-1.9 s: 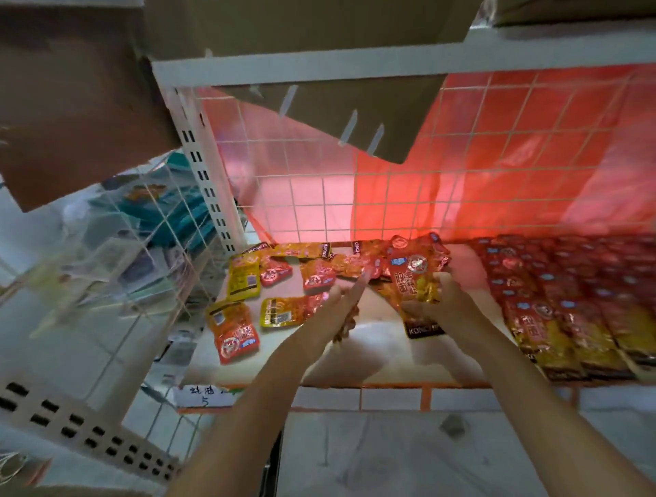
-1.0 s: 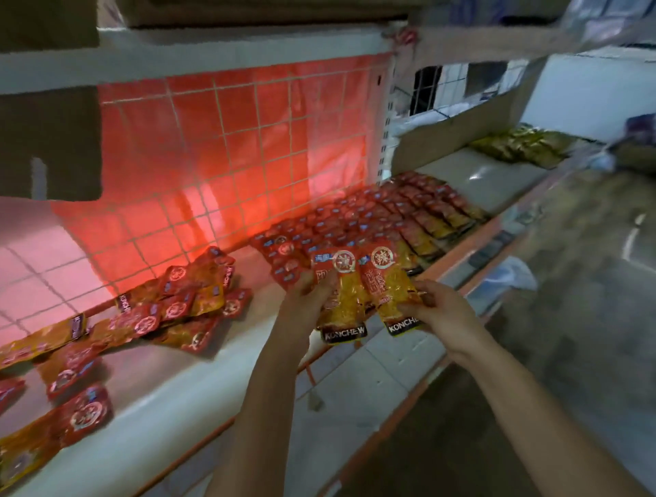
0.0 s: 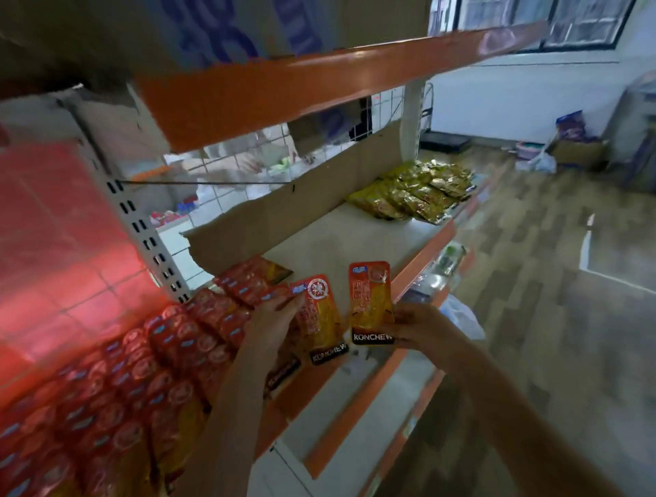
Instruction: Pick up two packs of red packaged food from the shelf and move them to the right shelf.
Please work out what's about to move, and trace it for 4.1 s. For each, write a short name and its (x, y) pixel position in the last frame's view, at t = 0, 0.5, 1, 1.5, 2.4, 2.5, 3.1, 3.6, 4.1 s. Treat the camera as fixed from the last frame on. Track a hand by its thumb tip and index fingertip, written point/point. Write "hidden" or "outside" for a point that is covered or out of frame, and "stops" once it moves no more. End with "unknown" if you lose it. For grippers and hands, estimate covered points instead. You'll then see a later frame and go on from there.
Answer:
red snack pack: (319, 318) (287, 263) (260, 263) (258, 262) hidden hidden hidden hidden hidden
red snack pack: (370, 302) (323, 255) (293, 268) (289, 273) hidden hidden hidden hidden hidden
left hand: (307, 287)/(305, 293) (273, 249)/(269, 243) (251, 265)/(247, 263) (247, 261)/(245, 260) outside unknown
right hand: (376, 331)/(372, 320) (337, 266)/(332, 261) (304, 277)/(297, 269) (299, 281)/(309, 272) outside outside outside outside outside

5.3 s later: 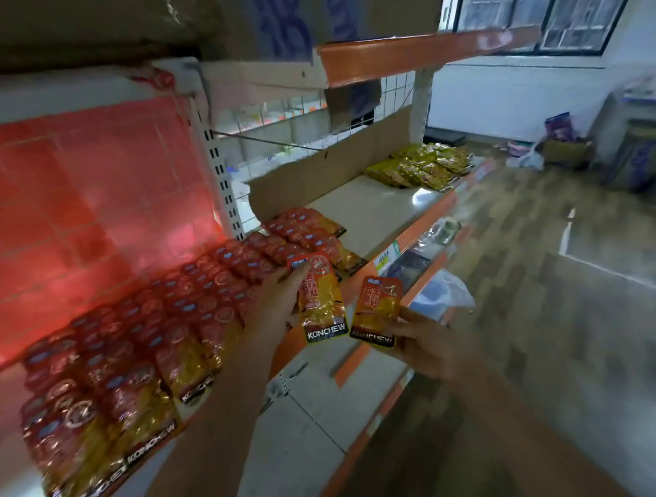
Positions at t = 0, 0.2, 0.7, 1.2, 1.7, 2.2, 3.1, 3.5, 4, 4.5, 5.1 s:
red snack pack: (321, 299) (343, 256) (343, 219) (326, 224) (320, 214) hidden hidden hidden hidden hidden hidden
red snack pack: (376, 309) (390, 268) (376, 202) (349, 226) (342, 230) stops
red snack pack: hidden hidden hidden hidden hidden hidden hidden outside outside outside (176, 381)
red snack pack: hidden hidden hidden hidden hidden hidden hidden outside outside outside (246, 369)
left hand: (314, 258)/(316, 268) (335, 225)/(334, 230) (327, 200)/(329, 203) (311, 215)/(305, 215) (309, 217)/(304, 217) (258, 244)/(241, 245) outside outside outside outside (176, 332)/(180, 335)
right hand: (377, 326)/(366, 306) (387, 289)/(377, 274) (381, 219)/(377, 213) (358, 229)/(357, 231) (348, 233)/(347, 232) (275, 219)/(265, 213) outside outside outside outside (239, 386)/(239, 370)

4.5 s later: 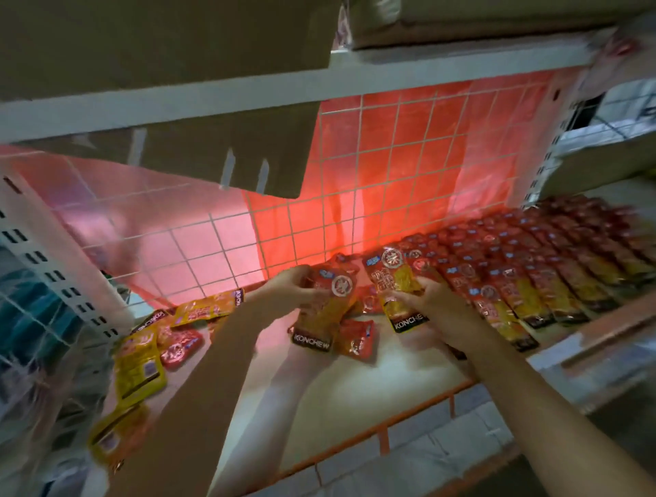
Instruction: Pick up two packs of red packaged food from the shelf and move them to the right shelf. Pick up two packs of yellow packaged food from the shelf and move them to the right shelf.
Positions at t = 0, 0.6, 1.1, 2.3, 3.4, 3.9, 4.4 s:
red snack pack: (323, 307) (595, 305) outside outside hidden hidden hidden
red snack pack: (396, 289) (650, 320) outside outside hidden hidden hidden
yellow snack pack: hidden hidden hidden hidden hidden (388, 310) (344, 304)
red snack pack: hidden hidden hidden hidden hidden (413, 299) (364, 303)
left hand: (329, 293)/(326, 284) (598, 267)/(598, 271) outside (641, 212)/(627, 211) (574, 260)/(545, 259) (435, 385)/(395, 384) (338, 305)/(312, 305)
right hand: (387, 293)/(390, 292) (639, 331)/(618, 319) outside outside (578, 248)/(549, 238) (446, 343)/(412, 323) (352, 306)/(339, 285)

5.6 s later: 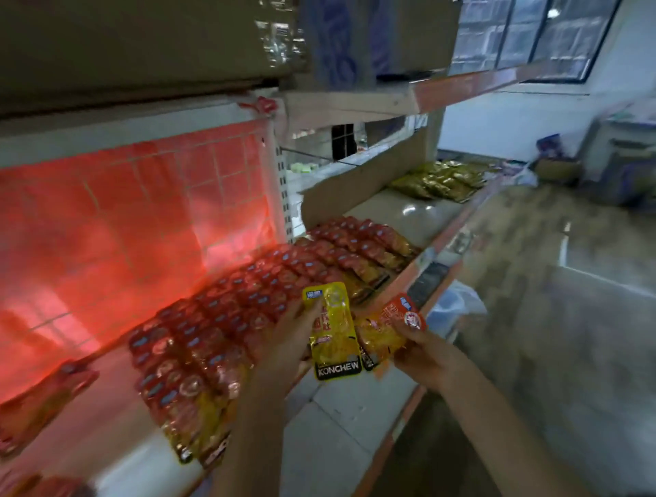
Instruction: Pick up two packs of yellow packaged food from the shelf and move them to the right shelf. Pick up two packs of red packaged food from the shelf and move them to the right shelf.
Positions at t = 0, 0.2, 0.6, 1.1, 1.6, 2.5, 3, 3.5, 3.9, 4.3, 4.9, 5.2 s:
yellow snack pack: (333, 330) (420, 298) (439, 242) (382, 207) (380, 210) (433, 189) (438, 190) (433, 188) stops
red snack pack: (387, 328) (471, 315) (468, 250) (390, 209) (358, 218) stops
red snack pack: (50, 397) (50, 397) (50, 397) (50, 397) (50, 397) (50, 397) (50, 397) (50, 397) (50, 397) (50, 397) (18, 422) (36, 411)
left hand: (321, 294)/(327, 294) (408, 270)/(414, 270) (424, 228)/(430, 228) (365, 197)/(363, 198) (355, 209)/(359, 208) (412, 189)/(417, 188) (421, 187)/(422, 192) (417, 184)/(401, 185) (350, 230)/(324, 228) (245, 426)/(201, 483) outside outside/(60, 456)
right hand: (388, 328)/(377, 319) (471, 291)/(448, 303) (468, 254)/(456, 254) (395, 216)/(401, 213) (359, 219)/(370, 213) (420, 184)/(412, 178) (438, 174)/(430, 169) (414, 169)/(407, 163) (360, 221)/(344, 216) (260, 366)/(227, 356) (52, 413)/(30, 412) (33, 402)/(49, 395)

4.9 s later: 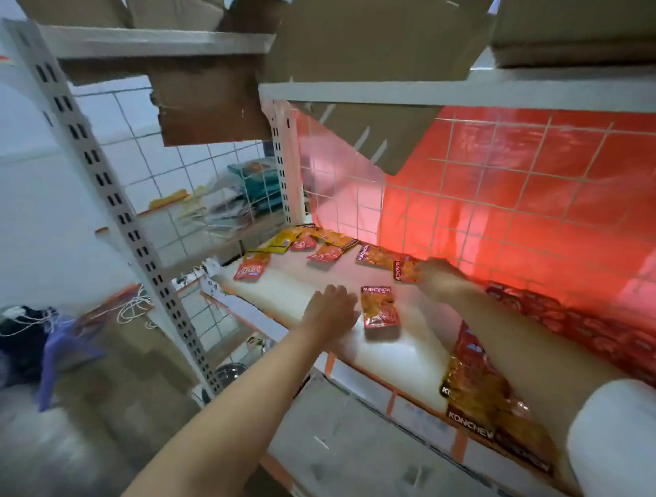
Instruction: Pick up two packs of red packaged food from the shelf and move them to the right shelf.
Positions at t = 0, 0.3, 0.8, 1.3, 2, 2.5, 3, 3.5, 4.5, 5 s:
red snack pack: (379, 309) (385, 312) (370, 319) (352, 273) (487, 373) outside outside outside outside outside
red snack pack: (410, 270) (413, 269) (404, 277) (410, 266) (547, 454) hidden hidden hidden outside outside
left hand: (357, 308)/(352, 298) (378, 314)/(405, 303) (365, 317)/(402, 306) (358, 278)/(373, 263) (539, 338)/(555, 353) outside unknown
right hand: (422, 281)/(416, 270) (421, 268)/(427, 272) (406, 290)/(431, 288) (433, 273)/(437, 277) (560, 471)/(604, 471) outside unknown

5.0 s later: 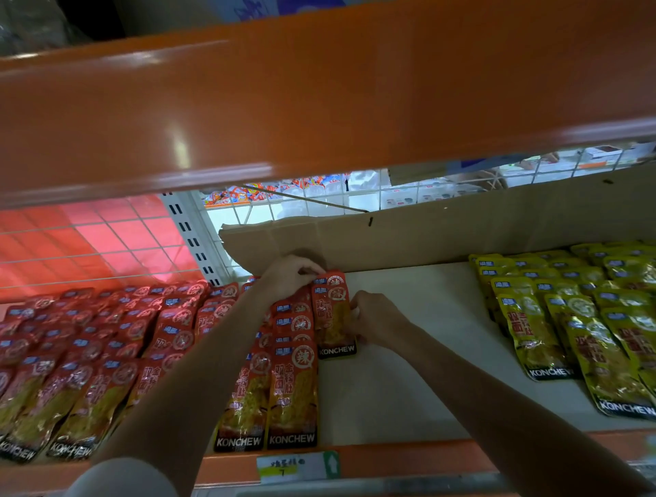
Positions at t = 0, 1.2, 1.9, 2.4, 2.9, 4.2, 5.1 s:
red snack pack: (334, 320) hidden hidden hidden hidden (234, 341) hidden
red snack pack: outside outside outside outside outside (220, 419) (337, 321)
red snack pack: outside outside outside outside outside (280, 491) (366, 344)
left hand: (317, 273)/(325, 273) outside outside outside outside (231, 373)/(228, 377) (339, 291)/(335, 284)
right hand: (343, 319)/(352, 311) outside outside outside outside outside/(267, 481) (380, 367)/(378, 356)

